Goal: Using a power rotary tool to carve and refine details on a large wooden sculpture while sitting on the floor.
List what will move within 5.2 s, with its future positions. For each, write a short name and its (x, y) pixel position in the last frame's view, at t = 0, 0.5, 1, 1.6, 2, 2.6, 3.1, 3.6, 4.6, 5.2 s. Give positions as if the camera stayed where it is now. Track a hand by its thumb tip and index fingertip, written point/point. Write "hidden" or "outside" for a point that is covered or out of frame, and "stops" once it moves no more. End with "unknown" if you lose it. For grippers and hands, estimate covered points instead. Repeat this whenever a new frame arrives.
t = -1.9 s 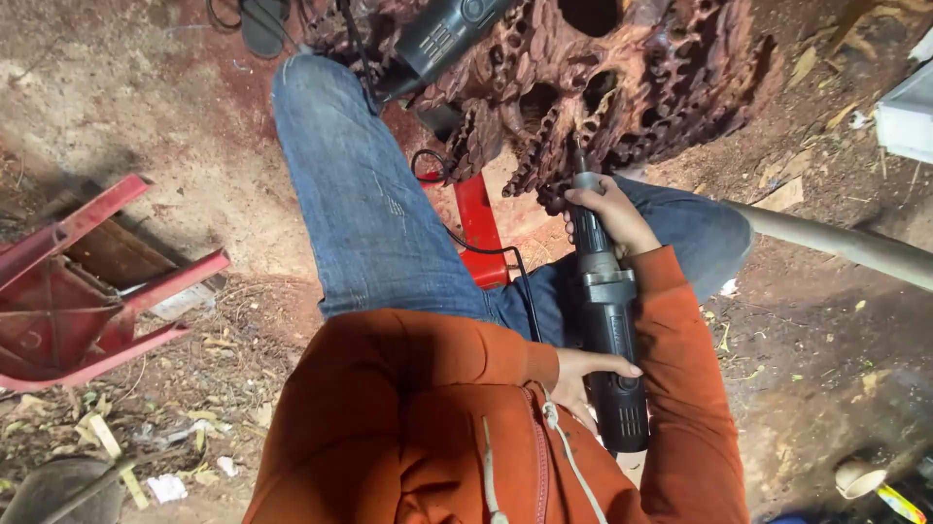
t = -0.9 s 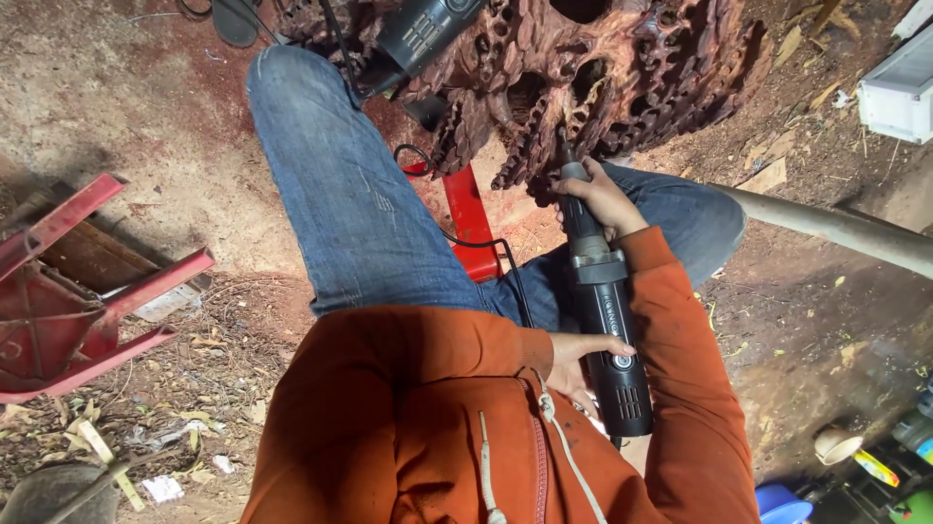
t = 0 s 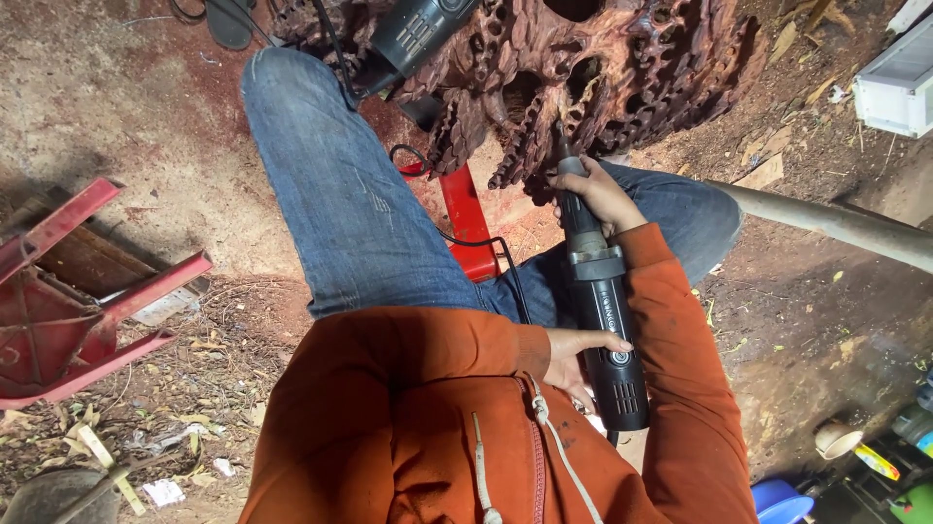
black and grey rotary die grinder: (599, 278) (598, 272) (590, 274) (590, 274) (591, 273) (590, 267) (585, 268) (588, 264) (607, 249) (586, 194)
left hand: (630, 346)/(628, 363) (627, 342)/(625, 358) (619, 342)/(620, 358) (620, 342)/(621, 359) (621, 342)/(620, 358) (618, 336)/(615, 353) (614, 336)/(614, 354) (617, 334)/(612, 351) (619, 332)/(602, 321) (602, 255)/(588, 260)
right hand: (554, 179)/(564, 162) (557, 170)/(567, 160) (546, 176)/(562, 162) (548, 176)/(553, 175) (547, 176)/(558, 173) (549, 171)/(552, 177) (544, 172)/(548, 180) (552, 164)/(554, 170) (603, 117)/(617, 105) (591, 57)/(606, 61)

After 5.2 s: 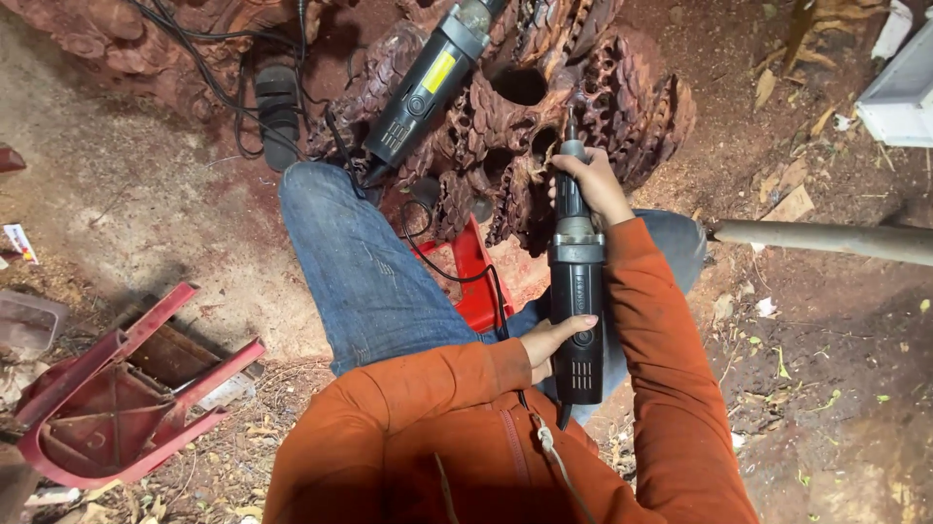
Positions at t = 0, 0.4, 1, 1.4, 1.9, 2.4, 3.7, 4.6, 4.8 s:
right hand: (558, 155)/(575, 153) (555, 151)/(572, 146) (542, 160)/(565, 146) (546, 159)/(560, 150) (541, 160)/(557, 152) (552, 157)/(564, 147) (543, 159)/(550, 143) (550, 160)/(551, 152) (554, 160)/(557, 152)

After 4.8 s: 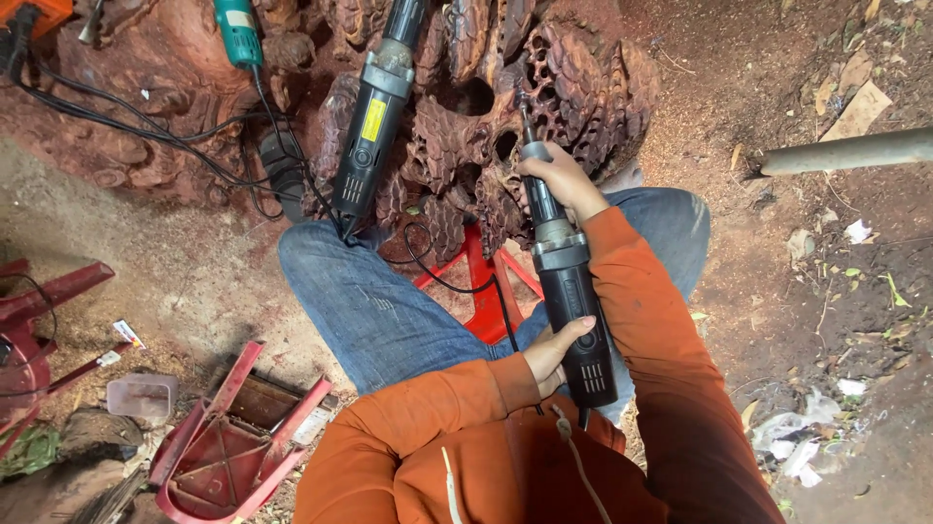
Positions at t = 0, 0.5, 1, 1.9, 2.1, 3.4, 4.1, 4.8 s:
black and grey rotary die grinder: (561, 263) (608, 286) (662, 267) (599, 271) (599, 268) (582, 274) (581, 275) (586, 266)
left hand: (595, 319)/(589, 318) (634, 355)/(617, 337) (641, 365)/(620, 308) (604, 352)/(571, 284) (605, 354)/(571, 286) (582, 357)/(555, 290) (581, 355)/(552, 291) (584, 350)/(556, 284)
right hand: (519, 166)/(526, 153) (593, 172)/(594, 158) (717, 148)/(715, 136) (606, 159)/(627, 152) (603, 161)/(626, 157) (595, 171)/(630, 163) (593, 174)/(626, 164) (596, 165)/(629, 160)

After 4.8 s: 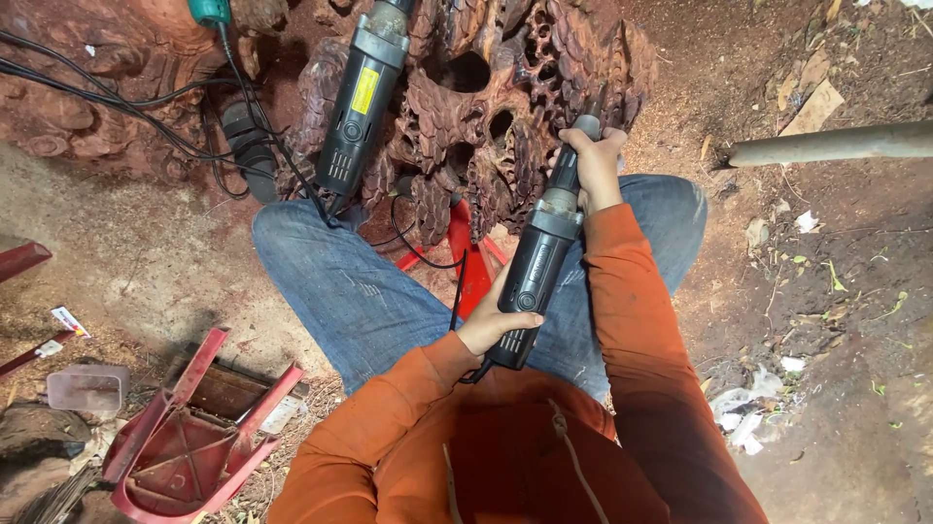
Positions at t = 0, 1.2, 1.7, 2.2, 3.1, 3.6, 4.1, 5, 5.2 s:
black and grey rotary die grinder: (550, 234) (537, 235) (532, 234) (528, 237) (536, 231) (536, 233) (552, 235) (549, 247) (547, 249)
left hand: (542, 319)/(518, 252) (523, 318)/(504, 255) (516, 315)/(501, 253) (515, 317)/(501, 255) (530, 318)/(507, 248) (533, 316)/(510, 248) (554, 320)/(526, 249) (549, 326)/(522, 260) (546, 327)/(520, 265)
right hand: (567, 130)/(601, 128) (564, 129)/(610, 119) (563, 136)/(615, 123) (556, 138)/(602, 132) (568, 127)/(599, 115) (564, 132)/(590, 121) (577, 134)/(607, 124) (572, 149)/(589, 142) (569, 155)/(584, 150)

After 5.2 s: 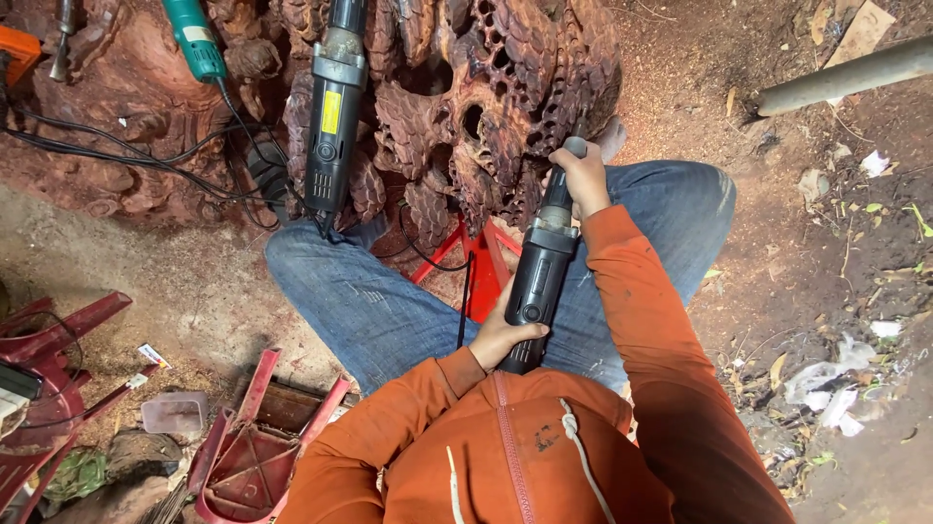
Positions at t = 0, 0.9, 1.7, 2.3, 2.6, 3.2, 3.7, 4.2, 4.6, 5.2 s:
black and grey rotary die grinder: (547, 249) (555, 242) (556, 245) (570, 239) (567, 240) (568, 244) (567, 244) (573, 238) (574, 239) (604, 248)
left hand: (551, 328)/(521, 268) (562, 325)/(531, 261) (563, 325)/(530, 263) (587, 324)/(545, 261) (589, 324)/(546, 260) (586, 323)/(547, 262) (581, 324)/(542, 263) (587, 322)/(546, 259) (589, 322)/(552, 262) (587, 342)/(561, 263)
right hand: (556, 152)/(574, 144) (565, 145)/(583, 137) (563, 146)/(577, 139) (564, 135)/(579, 129) (564, 136)/(579, 127) (565, 141)/(578, 132) (561, 141)/(574, 135) (570, 135)/(584, 127) (570, 142)/(584, 135) (651, 138)/(656, 133)

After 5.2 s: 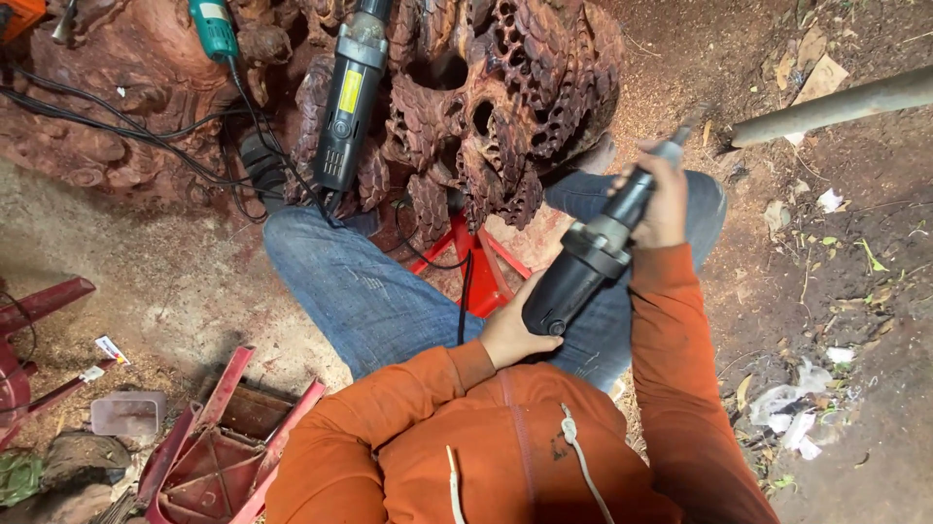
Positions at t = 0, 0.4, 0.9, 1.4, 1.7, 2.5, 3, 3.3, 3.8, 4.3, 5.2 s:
black and grey rotary die grinder: (592, 255) (551, 281) (508, 302) (485, 298) (481, 289) (411, 240) (402, 240) (406, 237) (405, 235) (401, 238) (403, 243)
left hand: (571, 345)/(549, 267) (503, 363)/(501, 283) (465, 386)/(457, 309) (443, 384)/(432, 313) (445, 373)/(431, 307) (409, 308)/(394, 274) (378, 290)/(375, 264) (379, 282)/(379, 264) (375, 267)/(379, 258) (368, 273)/(375, 262) (375, 273)/(379, 267)
right hand: (642, 151)/(648, 146) (638, 207)/(631, 202) (585, 223)/(580, 224) (549, 217)/(546, 218) (539, 208)/(537, 212) (412, 162)/(430, 163) (412, 170)/(421, 174) (412, 175)/(422, 178) (409, 176)/(421, 178) (407, 182)/(418, 182) (405, 188)/(414, 190)

